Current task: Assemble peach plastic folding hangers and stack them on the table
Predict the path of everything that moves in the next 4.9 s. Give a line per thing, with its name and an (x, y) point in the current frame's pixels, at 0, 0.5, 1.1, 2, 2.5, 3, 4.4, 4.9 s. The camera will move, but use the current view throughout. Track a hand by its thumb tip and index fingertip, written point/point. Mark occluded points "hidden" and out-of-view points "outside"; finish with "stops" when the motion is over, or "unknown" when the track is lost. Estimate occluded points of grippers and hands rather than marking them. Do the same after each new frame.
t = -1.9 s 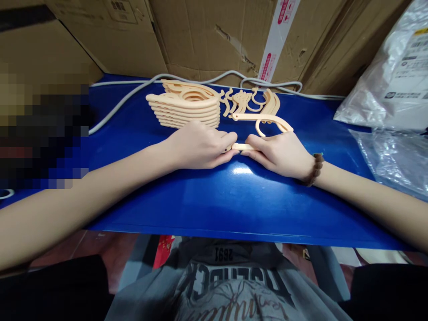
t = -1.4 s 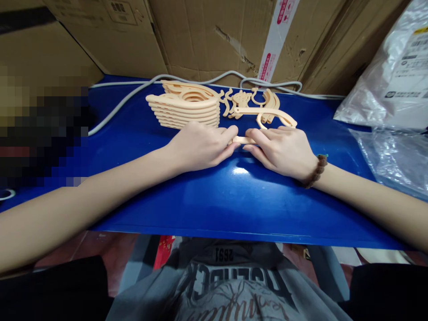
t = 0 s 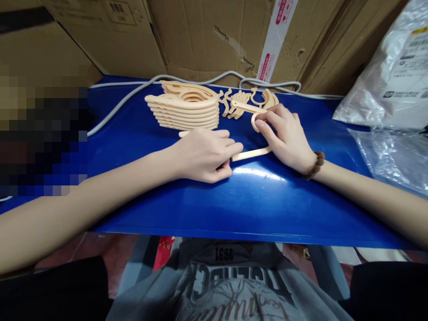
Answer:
peach plastic folding hanger: (257, 136) (256, 137) (257, 139) (257, 137) (256, 136) (254, 138) (232, 153) (228, 151)
left hand: (227, 158)/(226, 159) (233, 152)/(239, 154) (236, 155)/(238, 158) (241, 159)/(236, 155) (238, 154)/(237, 151) (236, 146)/(232, 147) (230, 144)/(230, 141) (223, 139)/(226, 140)
right hand: (255, 120)/(253, 125) (257, 120)/(253, 129) (258, 117)/(256, 126) (257, 117)/(254, 126) (255, 120)/(252, 130) (254, 126)/(260, 142) (242, 167)/(242, 159) (241, 156)/(257, 158)

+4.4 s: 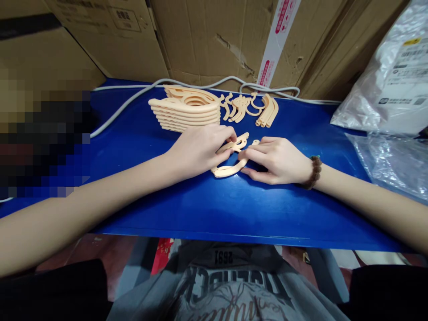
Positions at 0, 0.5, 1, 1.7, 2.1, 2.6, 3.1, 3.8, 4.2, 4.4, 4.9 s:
left hand: (231, 147)/(231, 144) (224, 142)/(226, 143) (221, 138)/(222, 143) (222, 140)/(224, 141) (223, 142)/(229, 140) stops
right hand: (242, 169)/(242, 162) (241, 159)/(257, 161) (242, 165)/(255, 167) (244, 161)/(257, 166) (245, 161)/(256, 166) (244, 161)/(254, 166) (245, 160)/(253, 165) (258, 129)/(264, 139) (258, 106)/(262, 110) (246, 100)/(253, 101) (239, 101)/(241, 96)

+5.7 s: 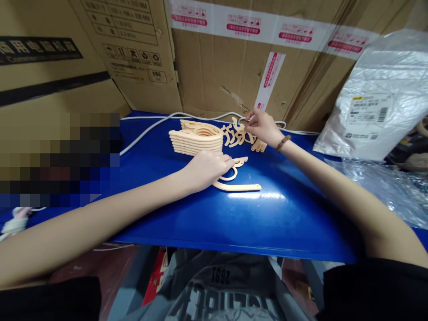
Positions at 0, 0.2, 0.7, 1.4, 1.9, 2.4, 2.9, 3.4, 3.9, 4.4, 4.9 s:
peach plastic folding hanger: (231, 176) (230, 175) (231, 176) (234, 177) (235, 178) (236, 173) (237, 170) stops
small peach plastic hanger clip: (246, 121) (250, 123) (276, 166) (266, 165) (263, 167) (261, 168) (263, 172) (267, 174) (267, 173) (267, 175) (264, 176)
left hand: (224, 165)/(230, 164) (224, 164)/(229, 164) (225, 163)/(231, 163) (243, 177)/(242, 172) (245, 192)/(243, 187) (246, 183)/(241, 182) (244, 178)/(242, 178) (244, 178)/(245, 177) (246, 178)/(246, 177) (248, 180)/(245, 180) (247, 181)/(247, 180)
right hand: (247, 129)/(243, 120) (253, 131)/(250, 128) (274, 160)/(273, 159) (264, 167)/(264, 178) (261, 170)/(258, 171) (260, 171)/(258, 175) (261, 174)/(255, 175) (258, 176)/(257, 181) (257, 176)/(256, 179) (256, 177)/(256, 182) (259, 179)/(260, 179)

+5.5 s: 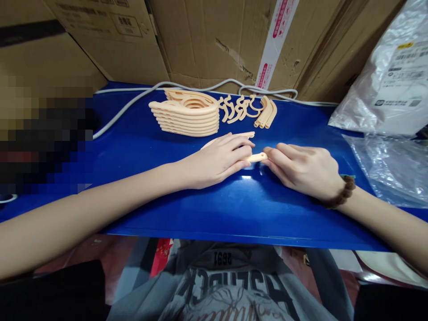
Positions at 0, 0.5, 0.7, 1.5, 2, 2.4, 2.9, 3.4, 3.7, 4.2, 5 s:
peach plastic folding hanger: (241, 152) (240, 154) (240, 155) (241, 156) (241, 155) (244, 160) (238, 165) stops
small peach plastic hanger clip: (271, 160) (271, 162) (274, 165) (274, 168) (274, 168) (278, 173) (280, 191) (281, 185) (274, 165) (251, 159) hidden
left hand: (250, 163)/(251, 163) (250, 164)/(249, 165) (250, 165)/(249, 167) (250, 166)/(250, 168) (249, 166)/(250, 168) (251, 174)/(240, 173) (237, 156)/(249, 149) (240, 155)/(244, 143) (239, 153)/(243, 143) (238, 152)/(244, 146) (240, 158)/(247, 150)
right hand: (264, 161)/(266, 156) (262, 162)/(261, 157) (261, 165)/(263, 160) (254, 171)/(263, 162) (251, 175)/(260, 162) (257, 181)/(263, 166) (271, 215)/(278, 192) (262, 207)/(258, 178) (255, 189)/(256, 156) (258, 191)/(250, 171) (260, 184)/(245, 178)

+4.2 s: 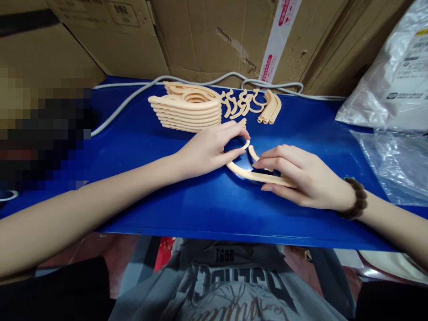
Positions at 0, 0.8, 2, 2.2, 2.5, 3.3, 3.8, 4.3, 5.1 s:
peach plastic folding hanger: (245, 160) (244, 161) (244, 160) (244, 159) (254, 157) (256, 161) (252, 166) (251, 163) (191, 67)
left hand: (242, 149)/(248, 143) (244, 155)/(251, 147) (236, 147)/(250, 150) (235, 148)/(252, 150) (235, 153)/(258, 142) (251, 178)/(259, 144) (253, 198)/(258, 144) (250, 184)/(258, 143) (183, 90)/(184, 20)
right hand: (263, 189)/(255, 169) (264, 182)/(250, 176) (265, 169)/(259, 154) (268, 161)/(264, 153) (268, 160)/(266, 152) (261, 182)/(257, 152) (261, 191)/(250, 155) (267, 183)/(258, 147) (270, 170)/(257, 151)

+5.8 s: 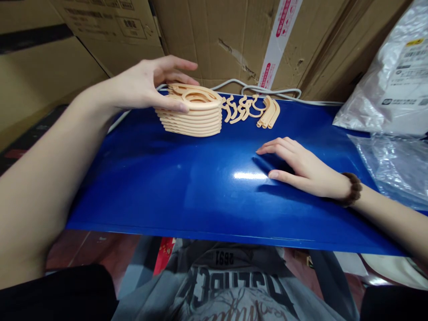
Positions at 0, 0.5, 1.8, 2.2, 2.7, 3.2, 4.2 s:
left hand: (185, 114)/(196, 68) (192, 113)/(195, 70) (193, 112)/(195, 72) (188, 113)/(194, 72) (188, 114)/(193, 73) outside (241, 153)/(250, 139)
right hand: (266, 177)/(256, 158) (265, 177)/(256, 157) (265, 179)/(256, 158) (265, 179)/(256, 159) (265, 179)/(256, 159) (265, 179)/(256, 159) (266, 164)/(264, 147)

